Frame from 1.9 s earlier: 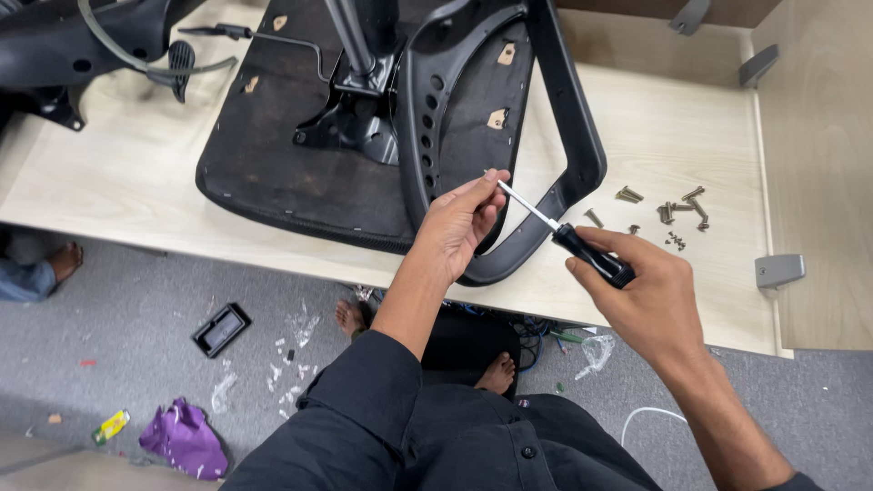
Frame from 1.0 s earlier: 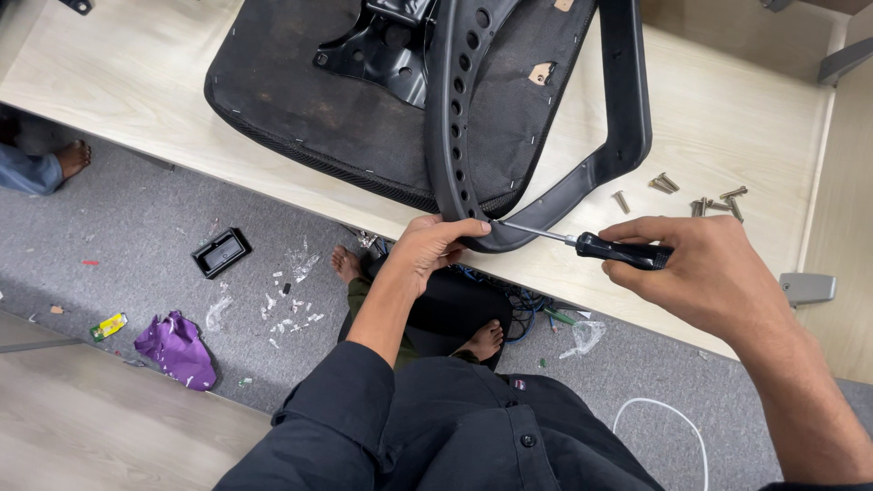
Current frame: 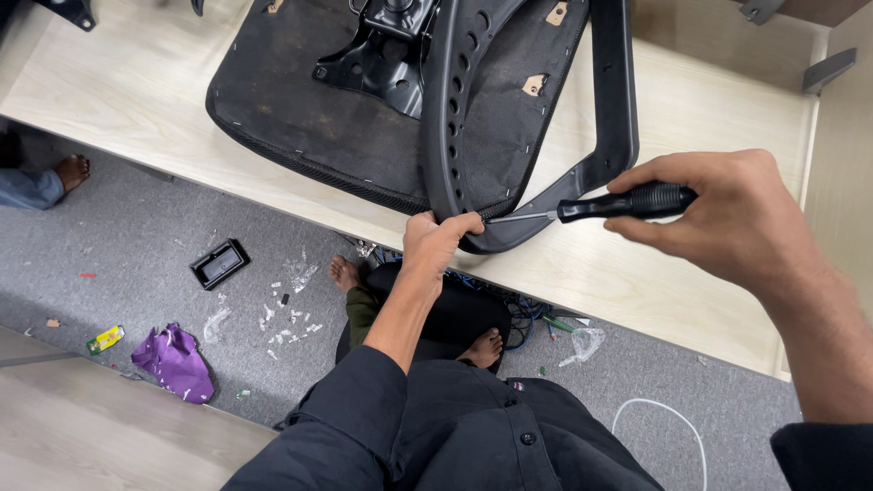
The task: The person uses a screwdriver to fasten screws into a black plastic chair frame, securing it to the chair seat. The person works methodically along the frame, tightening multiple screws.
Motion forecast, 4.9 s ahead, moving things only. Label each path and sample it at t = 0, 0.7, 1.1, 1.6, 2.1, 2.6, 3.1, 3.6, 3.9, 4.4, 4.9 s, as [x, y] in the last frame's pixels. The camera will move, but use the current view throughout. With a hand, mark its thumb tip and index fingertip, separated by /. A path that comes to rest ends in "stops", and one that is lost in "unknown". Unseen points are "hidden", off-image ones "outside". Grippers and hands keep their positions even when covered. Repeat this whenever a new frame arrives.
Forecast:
black plastic armrest frame with holes: [456, 65] [531, 76] [538, 70] stops
small metal screw: [486, 220] [488, 203] [492, 202] [487, 204] [493, 202] [489, 203] [489, 205] [488, 206] hidden hidden hidden
left hand: [479, 226]/[472, 225] [480, 164]/[464, 203] stops
right hand: [619, 224]/[622, 190] [616, 223]/[628, 193] [613, 239]/[635, 211] [621, 236]/[635, 215] [600, 250]/[626, 196] [604, 253]/[617, 198] [608, 244]/[618, 210] [605, 252]/[606, 211] [603, 237]/[608, 202] [604, 235]/[604, 196] [611, 243]/[606, 202]

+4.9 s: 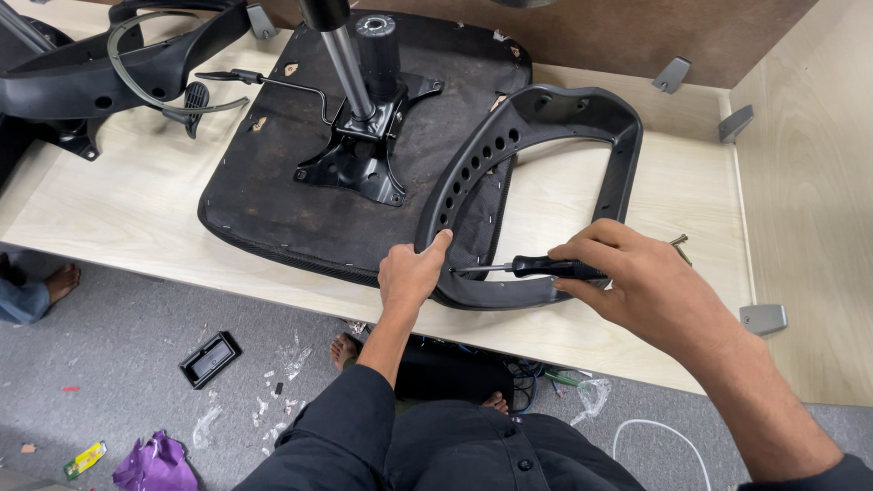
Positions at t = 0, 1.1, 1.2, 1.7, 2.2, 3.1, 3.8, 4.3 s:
right hand: [560, 291]/[551, 257] [566, 295]/[559, 266] [554, 291]/[551, 262] [551, 294]/[543, 272] [543, 308]/[538, 263] [536, 289]/[536, 260] [539, 286]/[539, 258] [548, 288]/[541, 264]

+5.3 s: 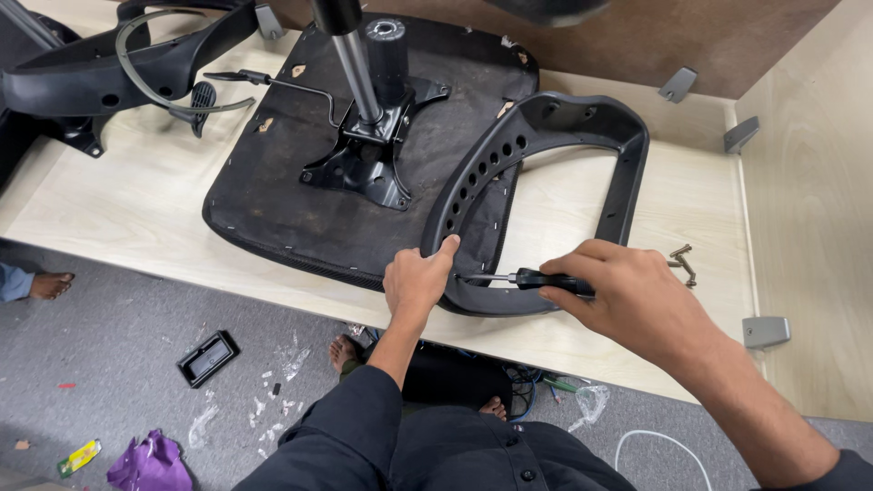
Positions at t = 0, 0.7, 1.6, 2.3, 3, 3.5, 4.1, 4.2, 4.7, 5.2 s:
right hand: [542, 298]/[545, 271] [543, 300]/[533, 274] [539, 291]/[536, 267] [544, 301]/[530, 275] [552, 291]/[538, 267] [537, 281]/[538, 263] [537, 295]/[529, 273] [544, 293]/[531, 269] [542, 309]/[522, 270] [538, 295]/[522, 273]

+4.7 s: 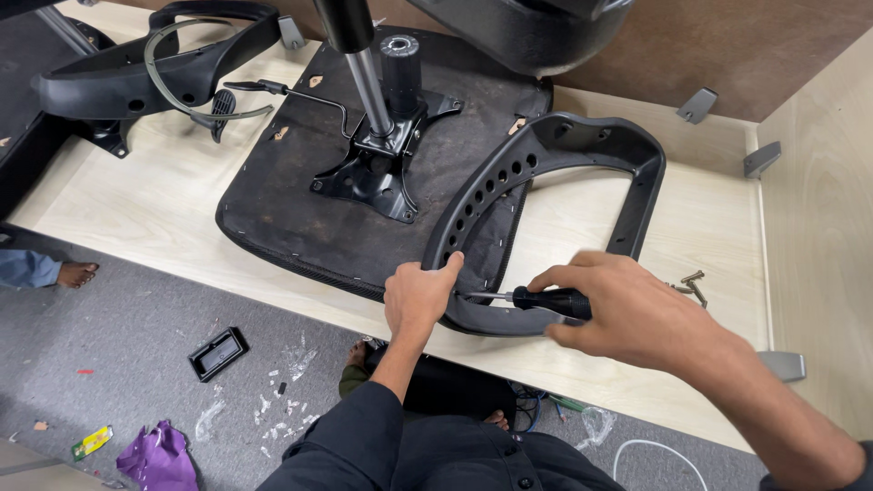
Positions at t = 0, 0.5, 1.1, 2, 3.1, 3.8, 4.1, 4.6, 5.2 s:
black-handled screwdriver: [524, 297] [517, 294] [517, 293] [519, 302] [514, 299] [535, 309] [625, 279] [629, 283] [616, 209]
black plastic armrest frame with holes: [499, 175] [495, 170] [495, 174] [499, 173] [493, 177] [492, 177] [500, 175] [502, 177] [453, 150]
left hand: [460, 257]/[438, 287] [457, 254]/[436, 288] [457, 255]/[430, 286] [458, 255]/[434, 287] [454, 255]/[433, 287] [453, 259]/[433, 287] [458, 252]/[441, 263] [469, 236]/[458, 257] [459, 254]/[449, 259]
right hand: [541, 330]/[523, 289] [538, 315]/[523, 291] [536, 303]/[524, 284] [537, 321]/[519, 295] [532, 320]/[528, 293] [553, 323]/[566, 317] [599, 297]/[616, 313] [602, 313]/[629, 306] [588, 245]/[607, 231]

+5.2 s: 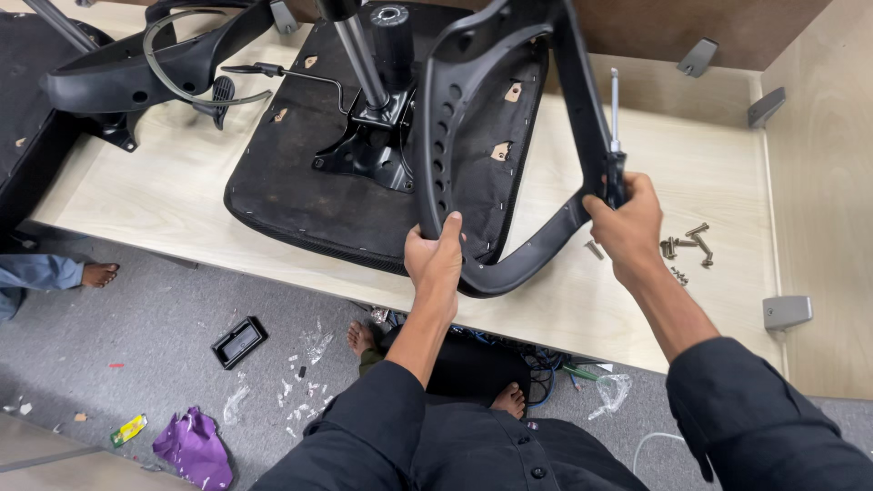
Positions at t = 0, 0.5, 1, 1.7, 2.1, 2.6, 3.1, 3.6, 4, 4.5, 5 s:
black-handled screwdriver: [615, 161] [574, 148] [499, 208] [469, 203] [465, 198] [457, 196] [455, 194] [437, 190] [444, 192] [473, 203] [452, 197]
black plastic armrest frame with holes: [445, 112] [412, 138] [423, 140] [419, 147] [419, 148] [417, 147] [418, 147] [412, 138] [416, 135] [434, 133] [418, 151]
left hand: [457, 217]/[449, 224] [443, 221]/[447, 237] [447, 206]/[457, 238] [445, 201]/[442, 218] [449, 205]/[446, 215] [449, 204]/[446, 219] [449, 206]/[444, 215] [382, 195]/[431, 204] [442, 214]/[464, 210] [459, 219]/[479, 212] [374, 191]/[443, 197]
right hand: [588, 200]/[607, 185] [554, 188]/[573, 165] [487, 235]/[502, 240] [454, 230]/[467, 238] [456, 220]/[466, 238] [448, 220]/[459, 233] [449, 219]/[459, 233] [417, 244]/[452, 232] [438, 250]/[458, 222] [462, 261]/[468, 229] [447, 207]/[449, 233]

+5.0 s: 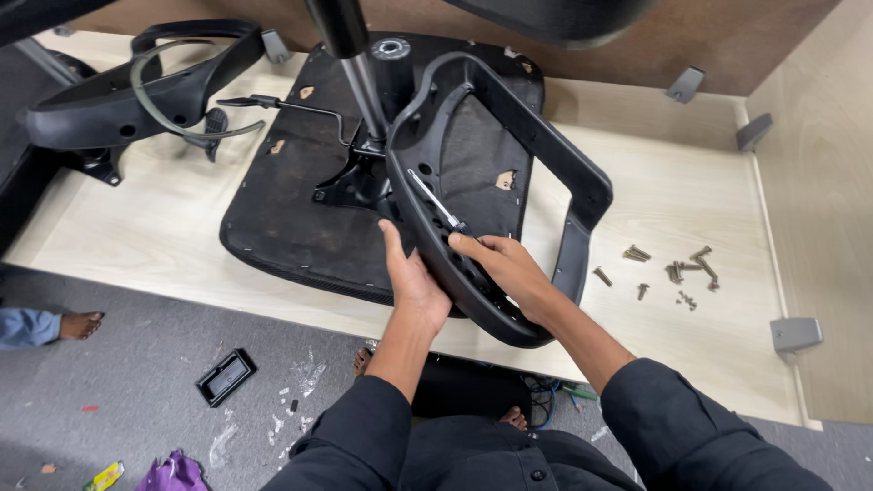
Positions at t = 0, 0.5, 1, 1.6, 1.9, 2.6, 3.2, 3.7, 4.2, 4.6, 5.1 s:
black-handled screwdriver: [460, 230] [440, 199] [435, 193] [443, 198] [466, 205] [665, 319] [731, 366] [716, 357] [657, 319] [640, 313] [616, 309]
small metal screw: hidden hidden hidden hidden hidden hidden hidden hidden [596, 246] [568, 246] [540, 252]
left hand: [381, 226]/[449, 229] [424, 211]/[429, 237] [429, 222]/[430, 246] [430, 220]/[429, 248] [428, 220]/[423, 246] [450, 220]/[429, 222] [641, 283]/[635, 274] [660, 280]/[660, 295] [586, 238]/[598, 251] [563, 242]/[573, 247] [536, 251]/[547, 257]
right hand: [457, 241]/[457, 265] [425, 201]/[437, 235] [421, 201]/[419, 229] [426, 205]/[435, 242] [457, 221]/[472, 245] [652, 335]/[654, 362] [736, 387]/[727, 397] [726, 379]/[723, 376] [671, 343]/[669, 339] [652, 335]/[654, 319] [629, 336]/[642, 321]

